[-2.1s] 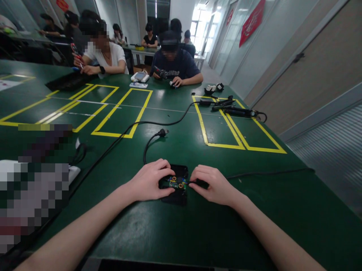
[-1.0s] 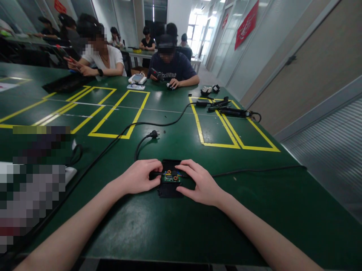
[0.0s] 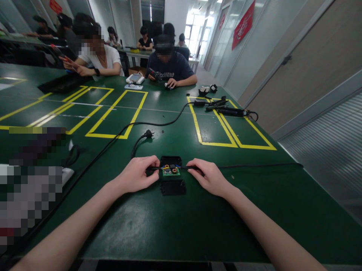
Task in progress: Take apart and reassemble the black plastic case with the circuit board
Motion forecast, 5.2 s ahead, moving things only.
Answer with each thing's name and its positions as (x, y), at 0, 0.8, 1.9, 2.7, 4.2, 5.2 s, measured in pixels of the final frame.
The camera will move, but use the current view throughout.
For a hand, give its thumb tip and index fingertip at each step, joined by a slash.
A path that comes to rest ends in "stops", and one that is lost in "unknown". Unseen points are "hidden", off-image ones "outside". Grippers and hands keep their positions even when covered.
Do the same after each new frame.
green circuit board with power cord: (171, 171) (175, 188) (174, 180) stops
left hand: (157, 172)/(156, 172) (158, 189)/(156, 188) (158, 182)/(159, 182) (160, 179)/(161, 180) (168, 177)/(171, 165) (170, 184)/(172, 172)
right hand: (189, 170)/(187, 172) (188, 182)/(190, 183) (185, 175)/(187, 182) (185, 178)/(187, 182) (184, 171)/(177, 168) (184, 169)/(181, 161)

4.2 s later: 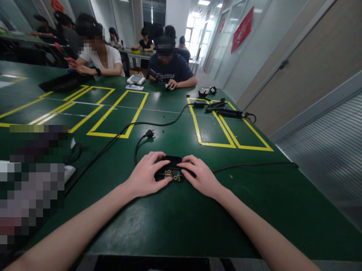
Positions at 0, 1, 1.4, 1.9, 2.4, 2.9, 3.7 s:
black plastic case top cover: (171, 160) (175, 164) (175, 165) (174, 173) (175, 175) (175, 177) (180, 180)
black plastic case bottom shell: (173, 180) (174, 182) (173, 181) (174, 180) (175, 181) (175, 182) (180, 184)
left hand: (168, 176)/(171, 164) (170, 183)/(172, 171) (169, 182)/(168, 166) (170, 181)/(167, 174) (173, 181)/(174, 173) (174, 183)/(176, 174) (171, 180)/(183, 176)
right hand: (184, 171)/(177, 167) (184, 168)/(181, 161) (184, 168)/(179, 161) (178, 184)/(180, 175) (176, 185)/(177, 175) (175, 184)/(176, 178) (179, 185)/(187, 181)

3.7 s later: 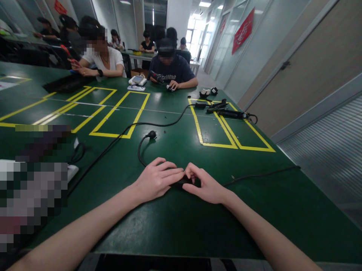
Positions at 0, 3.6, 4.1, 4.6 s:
green circuit board with power cord: hidden (257, 147) (259, 148) (236, 149)
black plastic case bottom shell: (182, 184) (253, 150) (252, 150) (229, 155)
left hand: (173, 180)/(185, 177) (175, 186)/(179, 183) stops
right hand: (181, 185)/(189, 181) (253, 150)/(260, 146) (258, 151)/(260, 151) (230, 153)/(232, 150)

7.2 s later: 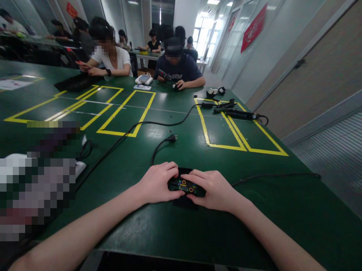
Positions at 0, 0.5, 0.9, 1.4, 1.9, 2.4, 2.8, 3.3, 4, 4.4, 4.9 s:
green circuit board with power cord: (187, 187) (183, 176) (182, 172) (178, 171) (182, 166) (183, 173) (183, 182) (182, 176) (181, 172) stops
black plastic case top cover: (184, 172) (181, 164) (184, 160) (183, 157) stops
black plastic case bottom shell: (184, 201) (179, 189) (183, 184) (183, 184) (183, 184) (183, 184) (183, 184) (182, 180) (182, 176) stops
left hand: (181, 193)/(174, 182) (175, 175)/(175, 171) (173, 169)/(176, 165) (170, 168)/(167, 169) (170, 164)/(169, 166) (172, 164)/(163, 173) (169, 176)/(163, 179) (169, 172)/(166, 175) (170, 171)/(167, 174) (171, 170)/(167, 174) (173, 168)/(167, 172)
right hand: (190, 195)/(181, 178) (183, 180)/(181, 171) (186, 177)/(183, 169) (196, 174)/(196, 174) (200, 165)/(197, 166) (200, 165)/(200, 173) (198, 169)/(206, 180) (197, 168)/(204, 180) (195, 171)/(191, 175) (195, 171)/(195, 177) (194, 169)/(195, 175)

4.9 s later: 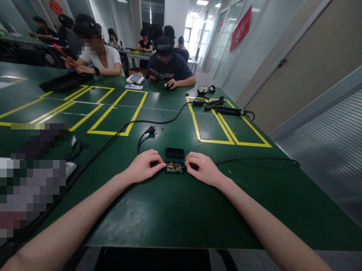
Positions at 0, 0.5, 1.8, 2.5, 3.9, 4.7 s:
black plastic case top cover: (175, 153) (175, 155) (175, 158) (175, 159) (173, 165) (172, 166)
left hand: (165, 164)/(160, 169) (164, 164)/(170, 158) (166, 165)/(172, 162) (166, 166)/(171, 164) (167, 173)/(161, 172) (167, 174)/(169, 168)
right hand: (187, 165)/(187, 170) (186, 164)/(177, 161) (186, 162)/(180, 154) (185, 163)/(181, 156) (183, 170)/(185, 173) (183, 174)/(187, 175)

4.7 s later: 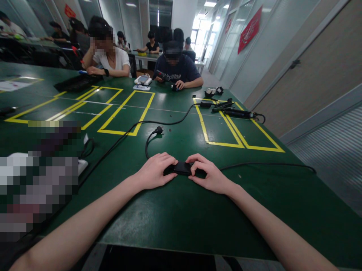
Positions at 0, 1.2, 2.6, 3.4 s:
black plastic case top cover: (182, 167) (183, 170) (193, 165) (258, 143)
black plastic case bottom shell: (182, 173) (183, 176) (192, 169) (257, 147)
left hand: (174, 175)/(176, 169) (179, 175)/(182, 167) (181, 171)/(191, 159) (181, 176)/(187, 173)
right hand: (190, 176)/(195, 177) (187, 177)/(182, 170) (192, 171)/(195, 167) (255, 146)/(264, 146)

